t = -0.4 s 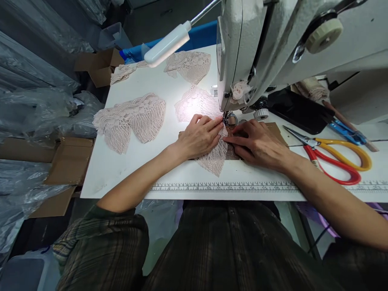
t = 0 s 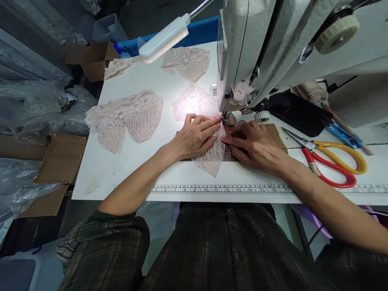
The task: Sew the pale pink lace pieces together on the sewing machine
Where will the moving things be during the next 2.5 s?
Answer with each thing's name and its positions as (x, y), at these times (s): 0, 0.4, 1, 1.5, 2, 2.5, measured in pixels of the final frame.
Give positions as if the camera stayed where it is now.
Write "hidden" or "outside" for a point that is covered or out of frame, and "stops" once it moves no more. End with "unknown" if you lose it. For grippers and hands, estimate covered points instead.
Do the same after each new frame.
pale pink lace piece: (211, 153) (210, 153) (212, 152) (213, 154) (216, 151) (216, 147)

